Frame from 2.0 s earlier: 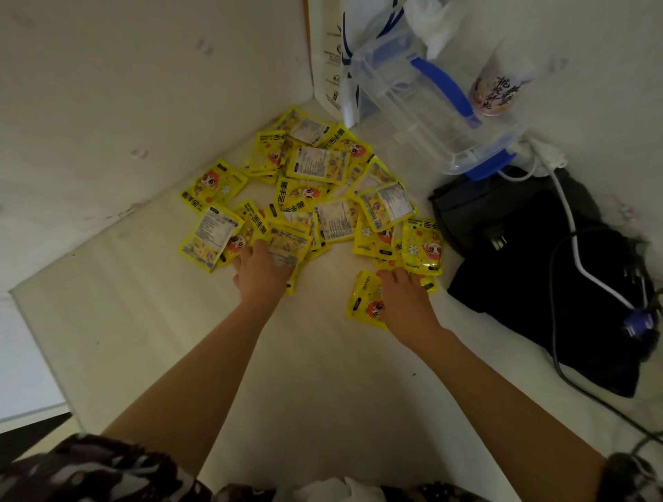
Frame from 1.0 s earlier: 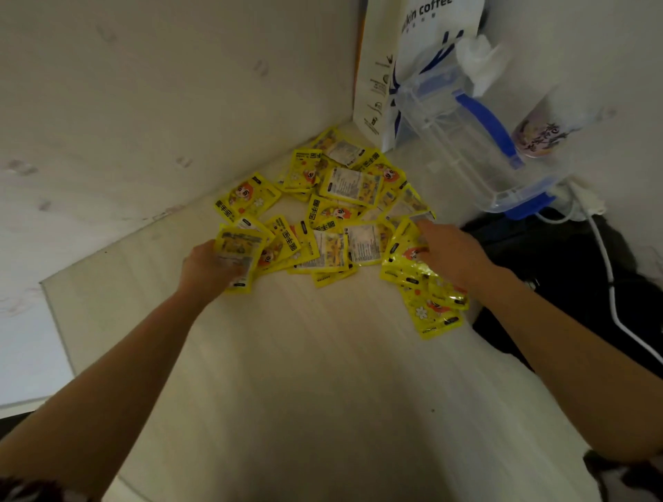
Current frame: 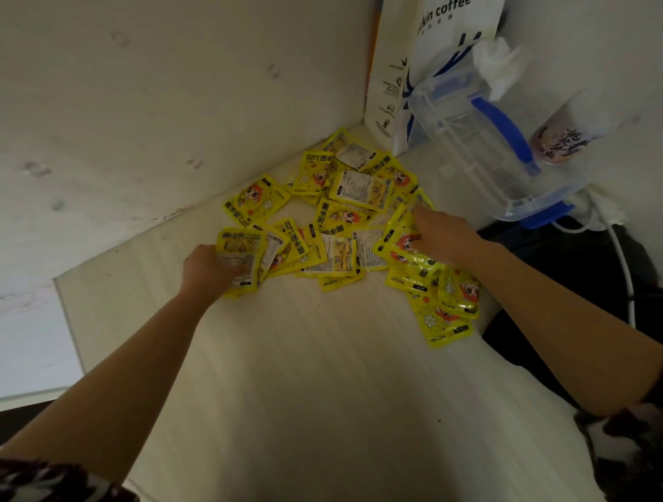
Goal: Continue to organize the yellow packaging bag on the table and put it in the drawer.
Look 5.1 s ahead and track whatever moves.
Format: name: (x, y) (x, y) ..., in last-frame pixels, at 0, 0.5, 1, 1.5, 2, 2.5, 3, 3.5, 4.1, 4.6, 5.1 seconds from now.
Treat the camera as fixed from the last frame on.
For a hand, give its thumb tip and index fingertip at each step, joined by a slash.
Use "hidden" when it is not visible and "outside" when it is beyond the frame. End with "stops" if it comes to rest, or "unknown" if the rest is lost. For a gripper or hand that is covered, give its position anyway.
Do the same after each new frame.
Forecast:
bunch of yellow packets, white label on top: (240, 259) (279, 303) (324, 398) outside outside outside outside outside outside outside outside
bunch of yellow packets, cartoon faces on top: (406, 239) (396, 293) (398, 410) outside outside outside outside outside outside outside outside
left hand: (255, 265)/(240, 262) (300, 316)/(288, 299) (332, 423)/(339, 407) outside outside outside outside outside outside outside outside
right hand: (411, 240)/(416, 220) (399, 291)/(412, 274) (402, 412)/(419, 393) outside outside outside outside outside outside outside outside

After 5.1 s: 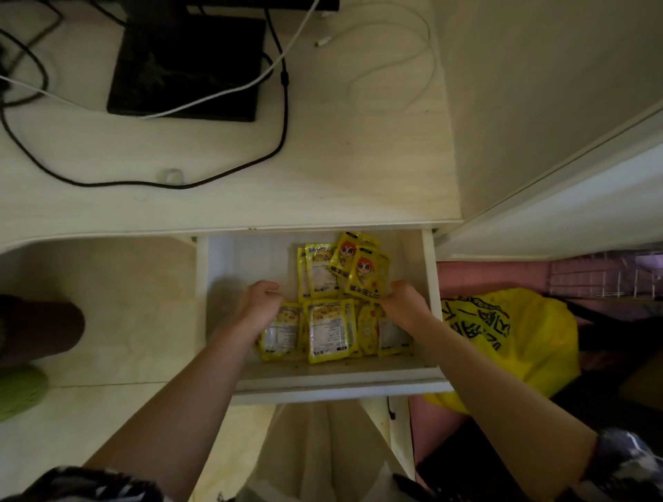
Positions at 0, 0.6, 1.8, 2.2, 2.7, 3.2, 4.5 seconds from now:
left hand: (281, 297)/(280, 287) (214, 369)/(221, 357) outside outside outside outside outside
right hand: (384, 298)/(386, 294) (289, 338)/(290, 318) outside outside outside outside outside

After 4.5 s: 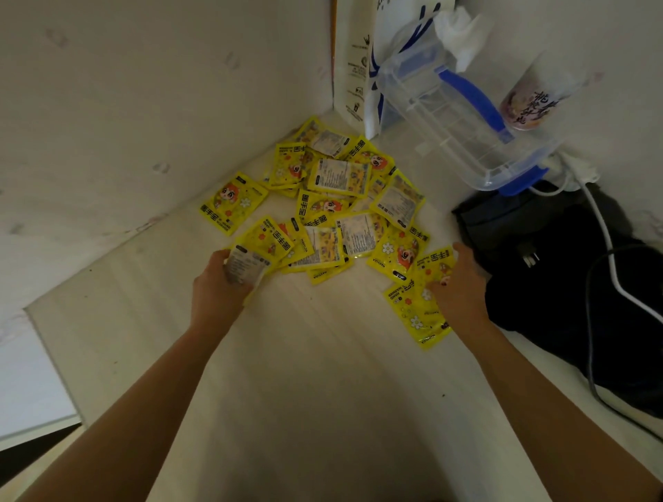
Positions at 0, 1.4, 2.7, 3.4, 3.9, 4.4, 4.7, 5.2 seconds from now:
bunch of yellow packets, white label on top: (247, 267) (257, 273) (273, 245) (269, 320) (297, 360) (298, 437) outside outside
bunch of yellow packets, snowflake print on top: (436, 271) (410, 322) (409, 252) (422, 296) (406, 347) (400, 466) outside outside
left hand: (256, 280)/(235, 256) (258, 283)/(242, 247) (274, 247)/(255, 240) (271, 313)/(259, 303) (301, 356)/(287, 343) (302, 439)/(294, 420) outside/(326, 499) outside
right hand: (433, 284)/(453, 245) (409, 321)/(425, 303) (409, 255)/(407, 252) (427, 298)/(428, 291) (415, 348)/(423, 335) (411, 484)/(421, 472) outside outside

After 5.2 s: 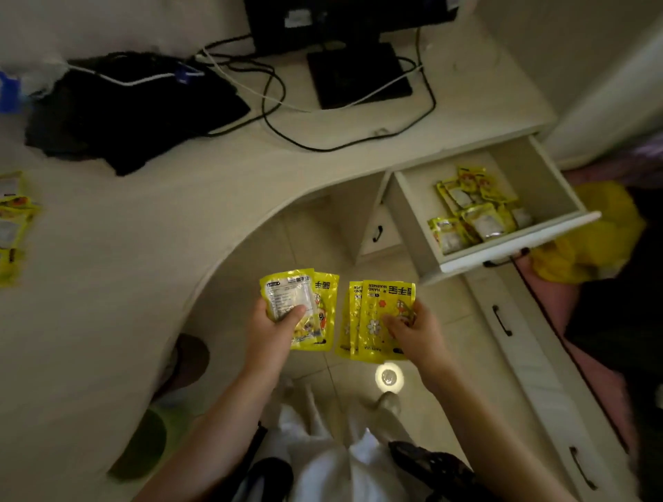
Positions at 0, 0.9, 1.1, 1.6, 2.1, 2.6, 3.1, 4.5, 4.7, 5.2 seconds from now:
bunch of yellow packets, white label on top: (298, 308) (476, 239) (472, 218) (447, 203) (432, 198) (430, 203) (430, 204) (430, 204) (430, 204) hidden
bunch of yellow packets, snowflake print on top: (379, 320) (561, 267) (552, 235) (515, 200) (463, 191) (465, 192) (462, 190) (462, 190) (462, 190) hidden
left hand: (303, 307)/(290, 299) (492, 235)/(480, 229) (486, 211)/(472, 207) (459, 195)/(445, 197) (445, 191)/(431, 192) (436, 208)/(428, 205) (465, 199)/(455, 196) (308, 389)/(300, 384) (262, 383)/(255, 379) (138, 337)/(132, 335)
right hand: (386, 316)/(387, 306) (583, 258)/(587, 254) (571, 223)/(575, 217) (531, 183)/(529, 182) (475, 177)/(472, 179) (486, 184)/(483, 183) (527, 176)/(513, 175) (342, 301)/(329, 297) (296, 300)/(287, 296) (169, 253)/(165, 255)

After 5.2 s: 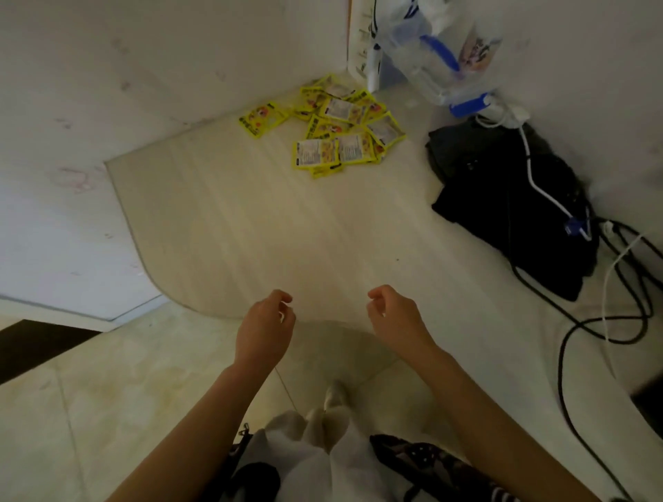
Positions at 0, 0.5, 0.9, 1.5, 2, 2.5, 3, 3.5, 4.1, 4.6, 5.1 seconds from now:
bunch of yellow packets, cartoon girl on top: (264, 118) (264, 118) (264, 118) (269, 114) (267, 146) (284, 155) (317, 161) (319, 163) (310, 129) (337, 104) (330, 116)
fanned bunch of yellow packets, white labels showing: (316, 153) (316, 153) (316, 153) (310, 154) (313, 165) (347, 156) (354, 147) (353, 155) (380, 137) (391, 133) (393, 141)
left hand: (289, 305)/(290, 296) (265, 214)/(269, 209) (248, 149)/(252, 147) (263, 123)/(257, 103) (268, 151)/(256, 127) (289, 160)/(280, 153) (318, 149)/(314, 162) (318, 155)/(316, 157) (310, 125)/(307, 121) (338, 102)/(335, 95) (331, 112)/(325, 104)
right hand: (372, 301)/(369, 292) (340, 211)/(341, 207) (319, 161)/(323, 158) (310, 146)/(313, 132) (323, 159)/(317, 152) (354, 151)/(351, 143) (352, 137)/(355, 140) (355, 145)/(356, 139) (379, 129)/(385, 124) (388, 127)/(392, 124) (389, 133)/(396, 135)

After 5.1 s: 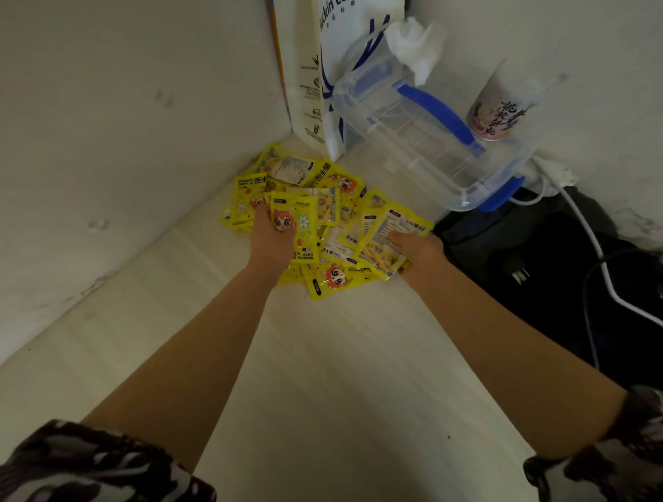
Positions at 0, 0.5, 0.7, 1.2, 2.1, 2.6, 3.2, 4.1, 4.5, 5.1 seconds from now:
bunch of yellow packets, cartoon girl on top: (291, 227) (313, 293) (319, 319) (325, 413) outside outside outside outside outside outside
fanned bunch of yellow packets, white labels showing: (390, 241) (391, 277) (390, 314) (414, 439) outside outside outside outside outside outside
left hand: (292, 224)/(280, 210) (314, 291)/(304, 282) (321, 318)/(309, 311) (330, 414)/(319, 395) outside outside outside outside outside outside
right hand: (384, 237)/(392, 231) (389, 278)/(389, 265) (391, 314)/(382, 299) (425, 431)/(413, 410) outside outside outside outside outside outside

